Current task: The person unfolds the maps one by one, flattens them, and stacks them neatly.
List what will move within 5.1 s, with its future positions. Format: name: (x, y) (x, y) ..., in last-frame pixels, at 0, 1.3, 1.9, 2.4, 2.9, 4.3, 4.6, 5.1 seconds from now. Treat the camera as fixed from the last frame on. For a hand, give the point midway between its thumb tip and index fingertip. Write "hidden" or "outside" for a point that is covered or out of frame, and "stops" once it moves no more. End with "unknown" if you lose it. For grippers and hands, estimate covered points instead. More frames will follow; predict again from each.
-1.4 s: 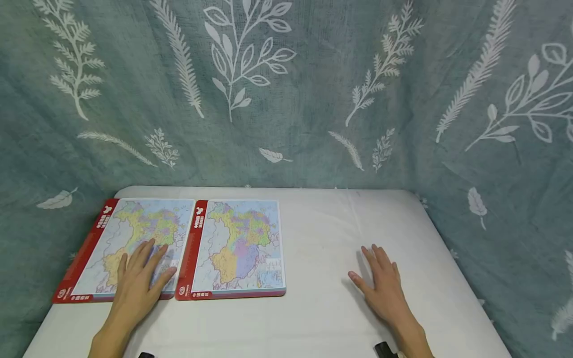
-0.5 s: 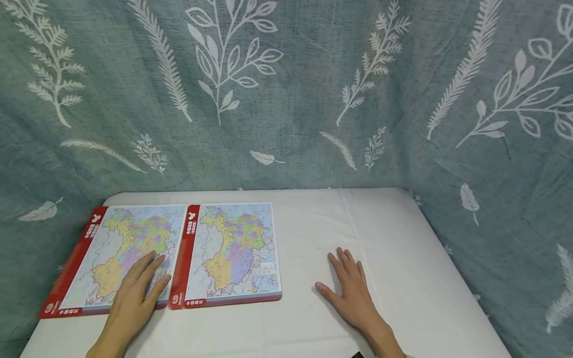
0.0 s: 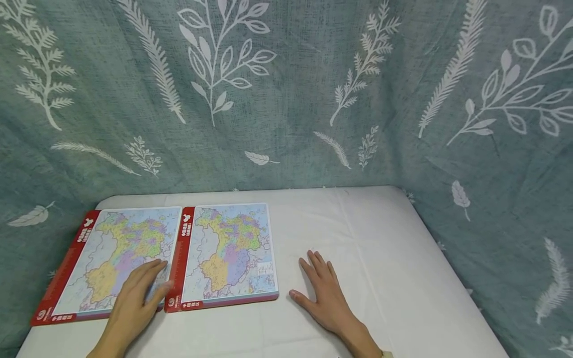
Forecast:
folding China map with red border: (224, 256) (224, 256) (226, 258) (226, 255) (227, 255) (235, 252) stops
right hand: (302, 272) (279, 285) (282, 292) (284, 293) (288, 286) (301, 280) (304, 281) (312, 279)

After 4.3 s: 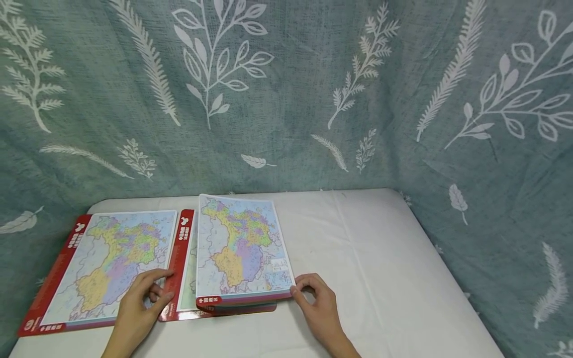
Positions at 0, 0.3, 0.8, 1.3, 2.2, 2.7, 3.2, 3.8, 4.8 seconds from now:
folding China map with red border: (231, 257) (233, 256) (232, 255) (239, 255) (248, 252) (251, 252) (257, 251) (266, 250) (281, 250)
right hand: (299, 285) (302, 286) (309, 284) (321, 283) (335, 277) (341, 275) (349, 273) (368, 271) (391, 268)

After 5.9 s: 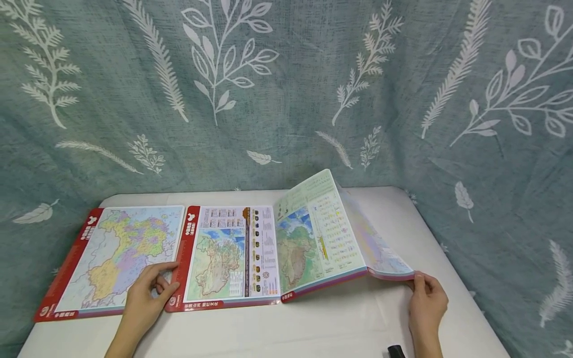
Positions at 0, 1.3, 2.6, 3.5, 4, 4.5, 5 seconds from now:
folding China map with red border: (294, 246) (306, 246) (306, 248) stops
left hand: (190, 270) (189, 270) (188, 270) (178, 266) (174, 265) stops
right hand: (421, 269) (446, 273) (459, 278) (458, 276) (440, 269) (412, 263) (378, 260)

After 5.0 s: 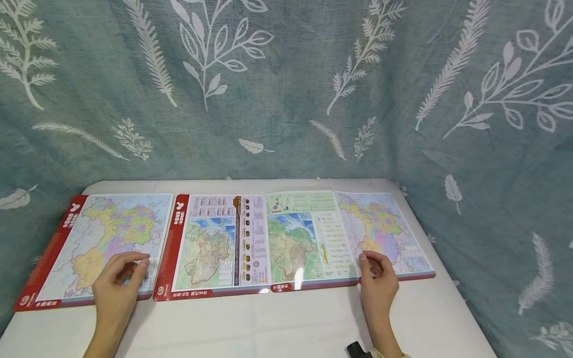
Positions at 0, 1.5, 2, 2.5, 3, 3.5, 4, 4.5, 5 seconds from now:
left hand: (160, 255) (159, 255) (154, 254) (153, 255) (144, 254) (134, 258) (114, 262) (100, 266) (87, 267)
right hand: (368, 251) (297, 257) (274, 261) (254, 263) (237, 264) (227, 264) (213, 261) (202, 263) (190, 265)

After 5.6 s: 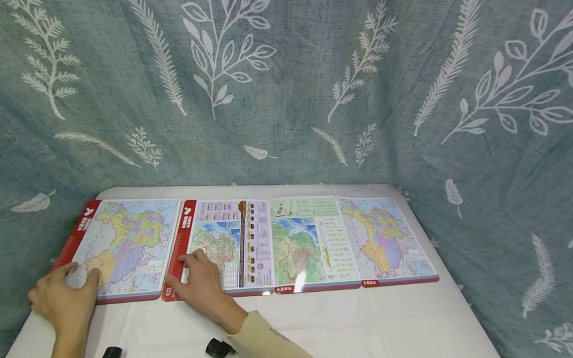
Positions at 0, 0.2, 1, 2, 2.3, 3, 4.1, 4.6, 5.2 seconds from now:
folding China map with red border: (112, 251) (112, 251) (114, 250) (112, 250) (111, 250) (120, 244) (151, 244) (158, 245) (168, 245)
left hand: (93, 265) (85, 267) (69, 273) (72, 275) (71, 276) (73, 276) (104, 268) (111, 268) (124, 267)
right hand: (183, 265) (177, 268) (173, 269) (168, 270) (167, 269) (171, 280) (197, 282) (204, 284) (215, 283)

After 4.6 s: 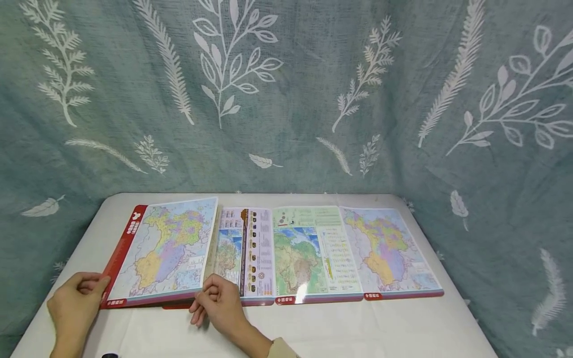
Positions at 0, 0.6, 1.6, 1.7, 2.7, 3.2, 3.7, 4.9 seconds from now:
folding China map with red border: (162, 252) (172, 251) (192, 251) (194, 251) (210, 253) (215, 252) (221, 252) (226, 253)
left hand: (115, 273) (128, 273) (148, 273) (150, 273) (167, 273) (173, 274) (180, 274) (186, 276)
right hand: (207, 292) (218, 291) (240, 289) (242, 290) (260, 290) (267, 289) (274, 290) (280, 292)

